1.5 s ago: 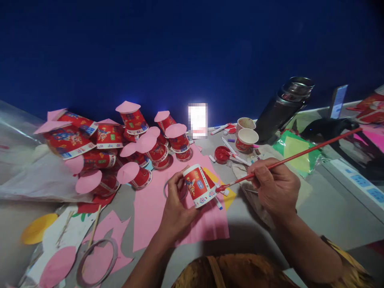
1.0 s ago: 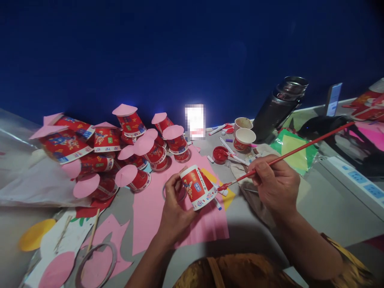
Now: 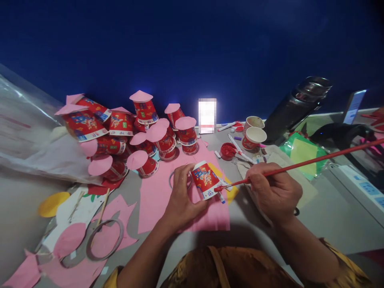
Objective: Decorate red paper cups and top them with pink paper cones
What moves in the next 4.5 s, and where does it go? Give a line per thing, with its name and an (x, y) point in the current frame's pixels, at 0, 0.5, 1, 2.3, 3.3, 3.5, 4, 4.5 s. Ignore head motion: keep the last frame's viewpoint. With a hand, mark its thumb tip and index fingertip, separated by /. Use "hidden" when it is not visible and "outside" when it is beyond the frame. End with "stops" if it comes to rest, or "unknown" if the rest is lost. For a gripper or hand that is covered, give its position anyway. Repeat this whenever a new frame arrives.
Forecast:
long red paintbrush: (299, 165) (299, 163) (299, 165) (296, 169) (291, 175) (292, 174) (301, 169) (292, 201)
left hand: (211, 195)/(198, 166) (212, 195)/(197, 166) (211, 196)/(197, 166) (205, 198)/(199, 165) (210, 199)/(200, 167) (209, 199)/(199, 167) (207, 195)/(194, 165) (222, 209)/(192, 170)
right hand: (249, 173)/(249, 177) (258, 167)/(255, 175) (253, 171)/(251, 177) (251, 177)/(249, 181) (243, 184)/(243, 189) (241, 185)/(241, 189) (269, 168)/(263, 172) (246, 172)/(238, 163)

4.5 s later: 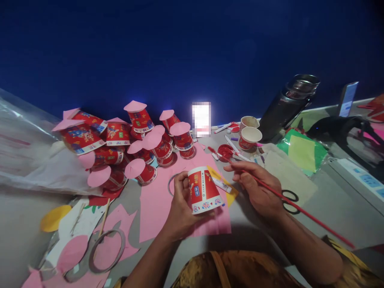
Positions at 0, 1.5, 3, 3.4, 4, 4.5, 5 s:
red paper cup: (204, 190) (198, 183) (200, 185) stops
long red paintbrush: (287, 201) (282, 177) (285, 178) (288, 173) (288, 171) (288, 171) (292, 169)
left hand: (219, 213)/(189, 175) (198, 200)/(187, 168) (201, 204)/(192, 170) stops
right hand: (240, 174)/(232, 166) (250, 181)/(243, 184) (258, 182)/(251, 190) (259, 177)/(252, 186) (249, 179)/(244, 186) (249, 179)/(244, 187) (261, 171)/(254, 178)

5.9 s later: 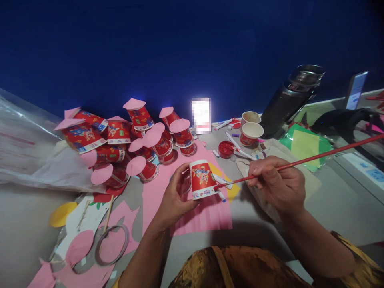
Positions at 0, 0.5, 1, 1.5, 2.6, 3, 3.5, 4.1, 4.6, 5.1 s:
red paper cup: (202, 179) (203, 179) (203, 179) (203, 180) (211, 189) (211, 189) (194, 181) (194, 180) (195, 182) (196, 183)
long red paintbrush: (299, 162) (300, 161) (300, 162) (302, 162) (226, 181) (230, 186) (275, 170) (262, 173) (266, 171) (269, 171)
left hand: (204, 199)/(191, 165) (203, 199)/(191, 166) (202, 200)/(191, 166) (203, 199)/(191, 166) (211, 208)/(201, 168) (210, 206)/(205, 171) (200, 191)/(188, 164) (200, 191)/(189, 164) (197, 194)/(189, 164) (198, 194)/(190, 165)
right hand: (263, 167)/(254, 175) (263, 167)/(253, 175) (261, 169)/(252, 176) (263, 169)/(253, 176) (216, 212)/(208, 168) (217, 210)/(210, 167) (251, 171)/(238, 171) (244, 178)/(232, 180) (243, 179)/(232, 182) (241, 180)/(231, 184)

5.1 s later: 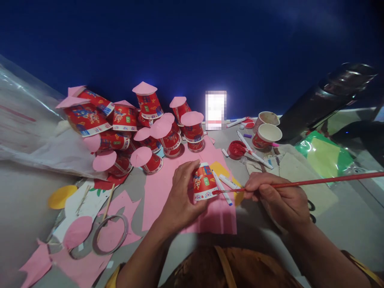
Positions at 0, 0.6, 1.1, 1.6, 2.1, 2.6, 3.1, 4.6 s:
long red paintbrush: (298, 183) (303, 182) (304, 183) (306, 184) (311, 182) (318, 180) (317, 179) (314, 64)
left hand: (205, 194)/(200, 162) (204, 196)/(201, 163) (211, 195)/(202, 163) (210, 194)/(202, 163) (210, 193)/(199, 160) (201, 195)/(202, 162) (200, 196)/(202, 162) (200, 183)/(190, 156)
right hand: (259, 188)/(247, 191) (265, 184)/(253, 187) (262, 185)/(249, 190) (265, 187)/(252, 192) (272, 182)/(258, 187) (272, 180)/(261, 188) (267, 181)/(257, 191) (282, 86)/(279, 99)

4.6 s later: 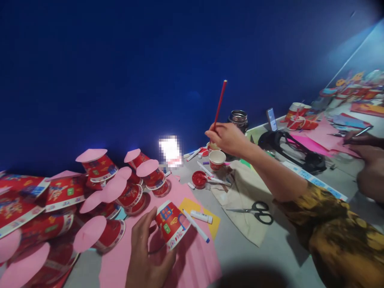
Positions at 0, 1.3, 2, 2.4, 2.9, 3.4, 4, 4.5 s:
red paper cup: (172, 224) (167, 217) (161, 215) (160, 220) (163, 221) (163, 220) (159, 219) (176, 218)
long red paintbrush: (217, 117) (194, 153) stops
left hand: (170, 234)/(154, 208) (166, 228)/(151, 207) (164, 227)/(148, 209) (165, 230)/(144, 212) (166, 235)/(148, 213) (170, 227)/(145, 211) (167, 225)/(137, 216) (185, 228)/(158, 210)
right hand: (207, 131)/(210, 138) outside outside outside outside outside (199, 286)/(207, 278) (204, 224)/(206, 222)

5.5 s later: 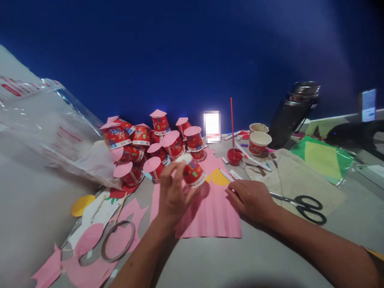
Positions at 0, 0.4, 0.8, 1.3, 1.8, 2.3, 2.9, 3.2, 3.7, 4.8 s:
red paper cup: (192, 171) (157, 189) (158, 195) stops
thin tape ring: hidden (191, 187) (191, 187) (198, 188) (199, 209) (200, 211) (201, 211) (201, 212) (200, 210) hidden
creased pink paper sheet: (210, 208) (210, 208) (210, 208) (210, 208) (210, 208) (210, 208) (210, 208) (210, 208) (210, 208) (238, 191)
white marker with blue tip: (228, 176) (231, 179) (231, 179) (231, 179) (231, 179) (229, 174) (230, 166) (230, 167) (230, 167) hidden
white glue stick: (236, 175) (239, 179) (239, 179) (239, 179) (239, 179) (236, 173) (240, 168) (245, 172) (245, 172) hidden
left hand: (195, 182)/(186, 161) (164, 196)/(151, 176) (184, 203)/(182, 186) (190, 202)/(197, 200) (193, 226)/(204, 224) (201, 226)/(205, 228) (202, 226)/(205, 229) (202, 226)/(205, 227) (202, 224)/(205, 225) unknown
right hand: (227, 190)/(232, 195) (225, 198)/(230, 202) (223, 203)/(227, 206) (217, 226)/(216, 213) (218, 218)/(217, 212) (230, 187)/(235, 188) (231, 184)/(234, 183) (227, 197)/(236, 187) (249, 212)/(246, 213) (267, 212)/(276, 218)

